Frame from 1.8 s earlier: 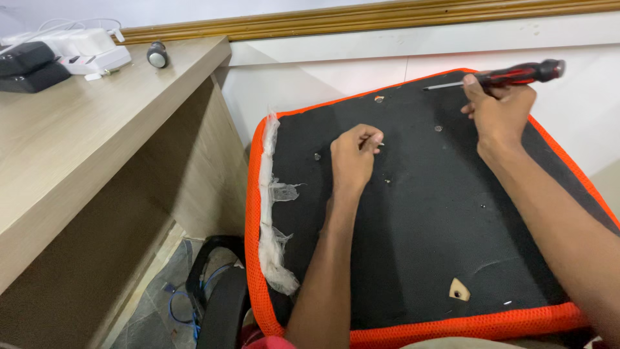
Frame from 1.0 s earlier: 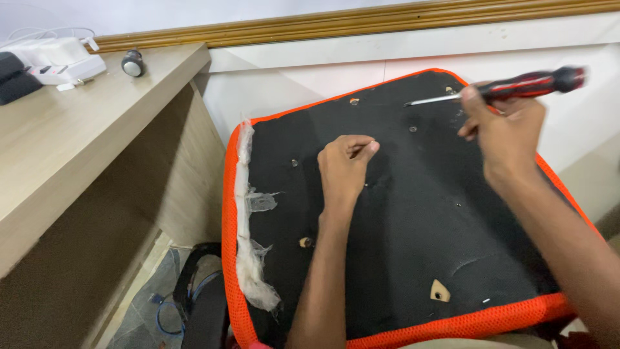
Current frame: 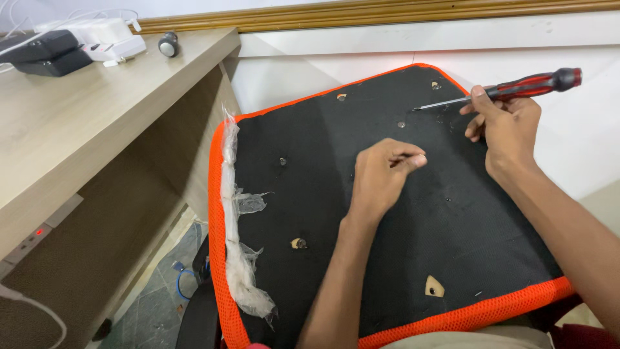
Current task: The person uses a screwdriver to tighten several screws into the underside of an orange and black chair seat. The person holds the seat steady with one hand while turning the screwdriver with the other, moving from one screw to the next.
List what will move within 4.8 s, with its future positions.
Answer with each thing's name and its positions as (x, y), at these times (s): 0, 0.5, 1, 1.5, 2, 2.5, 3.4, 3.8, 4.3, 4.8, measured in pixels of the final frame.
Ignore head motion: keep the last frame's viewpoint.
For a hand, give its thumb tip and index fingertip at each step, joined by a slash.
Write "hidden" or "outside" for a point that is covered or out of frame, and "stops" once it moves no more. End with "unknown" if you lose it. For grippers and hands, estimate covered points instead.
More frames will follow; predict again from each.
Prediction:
red and black screwdriver: (504, 92) (515, 102) (515, 102) (522, 103) (551, 102) (536, 130) (510, 135) (494, 125) (477, 136) (495, 125)
left hand: (424, 159)/(422, 151) (455, 196)/(454, 193) (464, 202)/(460, 200) (465, 203)/(461, 192) (462, 204)/(453, 195) (460, 204)/(452, 196) (467, 200)/(454, 184) (470, 186)/(462, 175) (464, 180)/(468, 180) (471, 195)/(471, 181)
right hand: (476, 89)/(471, 102) (488, 98)/(485, 112) (488, 99)/(486, 115) (496, 97)/(492, 116) (530, 111)/(524, 120) (505, 136)/(509, 153) (475, 141)/(499, 148) (460, 138)/(474, 143) (496, 141)/(470, 122) (489, 144)/(482, 117)

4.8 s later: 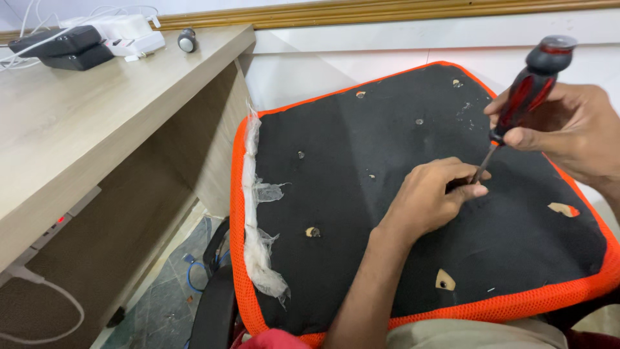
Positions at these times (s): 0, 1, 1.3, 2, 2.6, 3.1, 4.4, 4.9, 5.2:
red and black screwdriver: (510, 118) (512, 131) (514, 131) (519, 125) (517, 136) (522, 130) (518, 137) (511, 137) (507, 137)
left hand: (484, 188)/(484, 174) (479, 203)/(463, 183) (474, 192)/(469, 186) (474, 184)/(474, 178) (471, 188)/(475, 180) (481, 180)/(478, 178) (480, 176)/(484, 172) (490, 184)/(478, 171) (481, 178)/(483, 173)
right hand: (503, 138)/(496, 110) (508, 149)/(499, 124) (502, 158)/(502, 131) (488, 152)/(489, 134) (513, 155)/(503, 129) (499, 158)/(500, 134) (509, 162)/(494, 147) (495, 169)/(497, 143) (501, 157)/(481, 137)

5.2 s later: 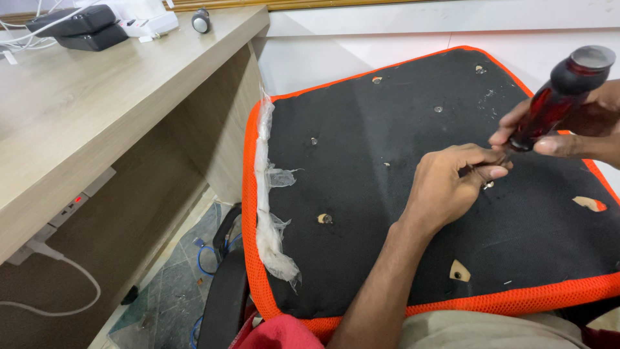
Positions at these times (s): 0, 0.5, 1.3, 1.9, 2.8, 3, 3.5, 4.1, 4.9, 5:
red and black screwdriver: (535, 126) (529, 126) (533, 114) (530, 118) (535, 114) (533, 112) (530, 114) (537, 113) stops
right hand: (526, 147)/(505, 126) (518, 157)/(520, 128) (517, 142)/(518, 115) (527, 131)/(514, 109) (533, 128)/(521, 104) (529, 130)/(533, 109) (537, 118)/(509, 97) (524, 134)/(530, 108) (517, 129)/(520, 103) (512, 137)/(521, 110)

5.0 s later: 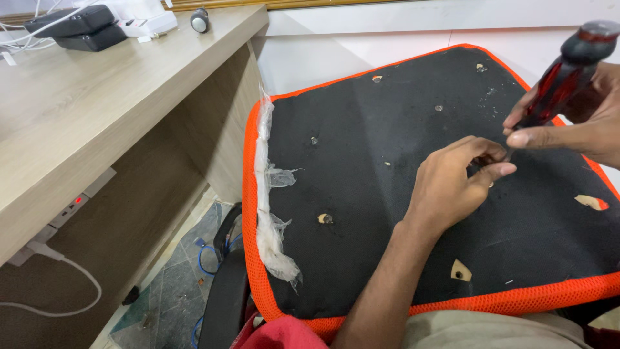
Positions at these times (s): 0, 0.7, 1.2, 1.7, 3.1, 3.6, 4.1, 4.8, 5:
red and black screwdriver: (539, 112) (539, 110) (530, 115) (525, 112) (535, 102) (526, 109) (525, 105) (539, 110) (529, 102)
left hand: (515, 168)/(502, 157) (516, 168)/(503, 159) (507, 164)/(510, 158) (514, 169)/(496, 159) (510, 167)/(501, 164) (503, 163)/(507, 162) (511, 169)/(504, 164) (514, 168)/(503, 161) (507, 162)/(500, 156)
right hand: (514, 137)/(523, 109) (531, 130)/(524, 106) (527, 130)/(513, 109) (511, 144)/(518, 114) (521, 124)/(525, 96) (533, 114)/(511, 90) (512, 125)/(527, 96) (525, 134)/(535, 113) (533, 117)/(518, 98)

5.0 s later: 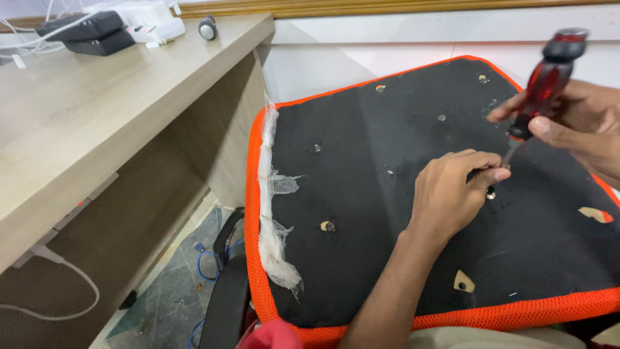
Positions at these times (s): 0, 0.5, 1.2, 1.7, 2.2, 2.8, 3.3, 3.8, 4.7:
red and black screwdriver: (529, 114) (521, 110) (525, 117) (524, 114) (532, 115) (527, 120) (527, 126) (524, 124) (506, 117)
left hand: (508, 172)/(500, 166) (512, 173)/(500, 163) (506, 176)/(509, 167) (509, 173)/(504, 168) (507, 168)/(511, 164) (513, 174)/(505, 162) (511, 174)/(514, 168) (512, 176)/(502, 166) (505, 167)/(503, 158)
right hand: (533, 129)/(518, 110) (512, 124)/(525, 92) (521, 132)/(517, 101) (508, 132)/(511, 105) (514, 137)/(521, 114) (512, 138)/(503, 125) (525, 142)/(525, 122) (517, 150)/(520, 123) (511, 134)/(496, 112)

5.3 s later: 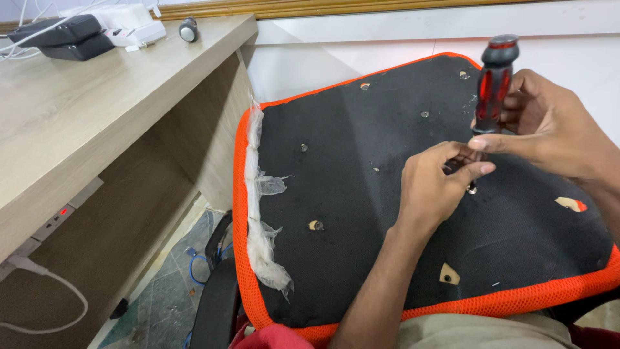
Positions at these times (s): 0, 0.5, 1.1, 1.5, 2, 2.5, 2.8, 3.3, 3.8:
red and black screwdriver: (487, 116) (490, 115) (490, 113) (496, 112) (507, 113) (513, 122) (502, 124) (496, 128) (505, 127)
left hand: (489, 169)/(473, 163) (486, 163)/(488, 158) (489, 167)/(481, 162) (483, 167)/(487, 159) (487, 169)/(484, 157) (492, 172)/(486, 164) (484, 170)/(490, 163) (492, 171)/(479, 164) (491, 168)/(495, 163)
right hand: (478, 147)/(485, 106) (493, 130)/(476, 108) (477, 138)/(496, 105) (499, 120)/(478, 100) (482, 142)/(496, 106) (486, 157)/(486, 137) (497, 144)/(488, 125) (486, 162)/(493, 128) (501, 149)/(489, 130)

